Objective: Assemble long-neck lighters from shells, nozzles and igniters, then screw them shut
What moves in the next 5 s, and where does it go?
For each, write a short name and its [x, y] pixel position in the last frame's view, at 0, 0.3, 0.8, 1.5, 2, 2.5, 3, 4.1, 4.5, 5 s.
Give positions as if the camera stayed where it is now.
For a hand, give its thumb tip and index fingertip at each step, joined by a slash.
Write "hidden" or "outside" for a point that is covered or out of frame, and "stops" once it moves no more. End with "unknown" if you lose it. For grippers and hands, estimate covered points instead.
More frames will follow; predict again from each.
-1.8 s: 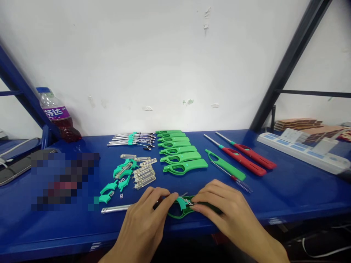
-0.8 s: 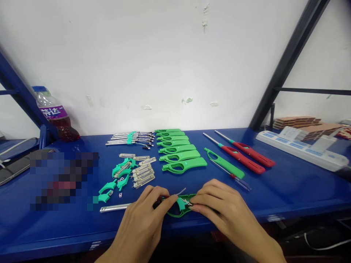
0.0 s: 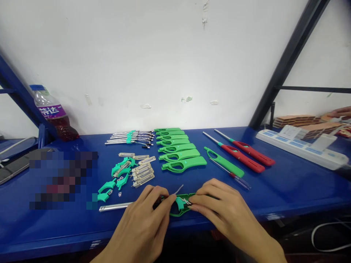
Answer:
left hand: [164, 204]/[180, 196] [171, 209]/[181, 198] [172, 208]/[181, 199] [172, 205]/[180, 199] [171, 206]/[180, 200] [172, 205]/[180, 198] [172, 205]/[180, 197] [152, 201]/[164, 204] [153, 200]/[165, 206] [153, 200]/[162, 207]
right hand: [192, 206]/[188, 205] [192, 207]/[189, 207] [192, 206]/[189, 210] [189, 202]/[188, 208] [191, 205]/[186, 209] [190, 204]/[185, 207] [192, 204]/[186, 205] [187, 207]/[181, 193] stops

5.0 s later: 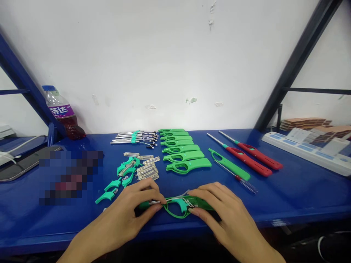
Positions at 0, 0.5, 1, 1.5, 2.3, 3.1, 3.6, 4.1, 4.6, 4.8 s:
small clear lighter cartridge: [150, 178] [150, 178] [150, 178] [150, 178] [150, 178] [148, 181] [189, 220] [198, 192] stops
tiny metal clip: [125, 194] [125, 194] [125, 194] [125, 194] [125, 194] [125, 194] [125, 194] [125, 194] [128, 192] [132, 189]
left hand: [158, 200]/[167, 208] [158, 202]/[172, 202] [159, 204]/[178, 202] [146, 190]/[159, 184] [125, 181]/[129, 182] [139, 183]/[140, 184] [154, 225]/[172, 207] [119, 189]/[124, 193] [125, 186]/[128, 194] [128, 186]/[130, 191]
right hand: [193, 206]/[187, 197] [193, 207]/[183, 187] [196, 208]/[184, 197] [195, 207]/[186, 192] [200, 203]/[193, 193] [199, 202]/[193, 194] [196, 226]/[185, 216] [208, 196]/[200, 192] stops

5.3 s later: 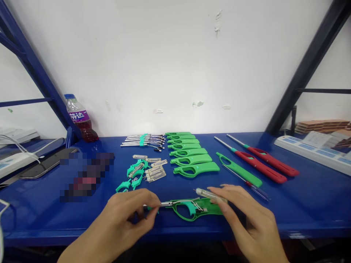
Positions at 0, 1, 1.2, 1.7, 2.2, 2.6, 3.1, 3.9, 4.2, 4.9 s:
open green lighter shell with metal nozzle and teal trigger: [185, 208] [185, 208] [185, 208] [185, 208] [185, 208] [185, 208] [185, 208] [185, 208] [185, 208] [194, 202]
small clear lighter cartridge: [210, 195] [202, 220] [200, 226] [201, 215] [202, 224] [204, 224] [202, 233] [197, 239] [202, 237] [211, 191]
tiny metal clip: [159, 207] [180, 219] [181, 218] [181, 210] [187, 227] [187, 228] [189, 236] [185, 246] hidden hidden
left hand: [152, 207]/[159, 212] [175, 219]/[182, 223] [175, 218]/[183, 223] [174, 210]/[186, 216] [181, 220]/[185, 234] [184, 219]/[183, 236] [182, 228]/[171, 257] [193, 241]/outside unknown
right hand: [220, 202]/[211, 194] [214, 221]/[199, 216] [212, 224]/[198, 221] [211, 216]/[198, 209] [213, 223]/[203, 222] [217, 221]/[208, 225] [211, 229]/[200, 227] [215, 235]/[194, 230] [215, 227]/[199, 226] [212, 194]/[204, 192]

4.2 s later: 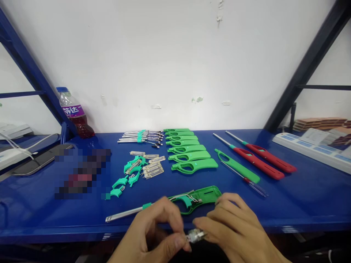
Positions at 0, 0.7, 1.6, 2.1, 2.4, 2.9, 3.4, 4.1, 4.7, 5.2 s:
open green lighter shell with metal nozzle and teal trigger: [181, 202] [188, 199] [188, 199] stops
small clear lighter cartridge: [199, 235] [207, 188] [206, 190] [207, 189] [207, 188] [206, 189] [205, 190] [206, 190] stops
right hand: [213, 224]/[196, 223] [209, 191]/[201, 189] [212, 189]/[200, 187] [212, 188]/[200, 184] [213, 188]/[200, 183] [212, 191]/[199, 185] [212, 192]/[198, 185] [212, 192]/[200, 185] [213, 194]/[200, 188] [213, 195]/[202, 189]

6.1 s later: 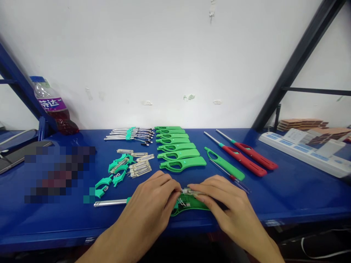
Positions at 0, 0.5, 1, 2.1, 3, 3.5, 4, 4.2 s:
open green lighter shell with metal nozzle and teal trigger: [177, 204] [177, 206] [179, 207] [181, 208] [181, 209] [185, 211] stops
small clear lighter cartridge: [194, 192] [194, 192] [197, 191] [197, 192] [198, 193] [201, 191] stops
left hand: [177, 189]/[181, 196] [178, 189]/[183, 198] [177, 190]/[183, 195] [180, 186]/[183, 195] [178, 190]/[185, 197] [183, 192]/[189, 193] [187, 192]/[190, 196] [187, 191]/[190, 195]
right hand: [198, 193]/[188, 189] [200, 191]/[189, 189] [202, 191]/[191, 187] [201, 195]/[190, 187] [202, 195]/[191, 188] [207, 189]/[195, 186] stops

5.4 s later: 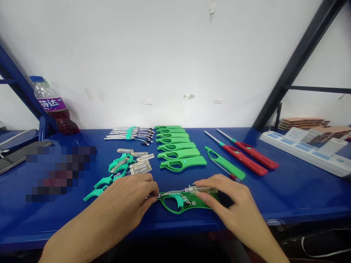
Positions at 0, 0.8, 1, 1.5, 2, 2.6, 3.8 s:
small clear lighter cartridge: [201, 190] [200, 190] [201, 190] [199, 191] [199, 193] [199, 196] [200, 198]
left hand: [154, 196]/[157, 204] [165, 199]/[170, 202] [166, 198]/[172, 201] [157, 196]/[169, 208] [156, 195]/[174, 201] [156, 199]/[175, 202] [173, 206]/[185, 200]
right hand: [198, 191]/[194, 186] [198, 188]/[193, 188] [198, 188]/[192, 189] [197, 190]/[191, 190] [198, 192]/[191, 194] [201, 197]/[193, 199] [200, 197]/[196, 205]

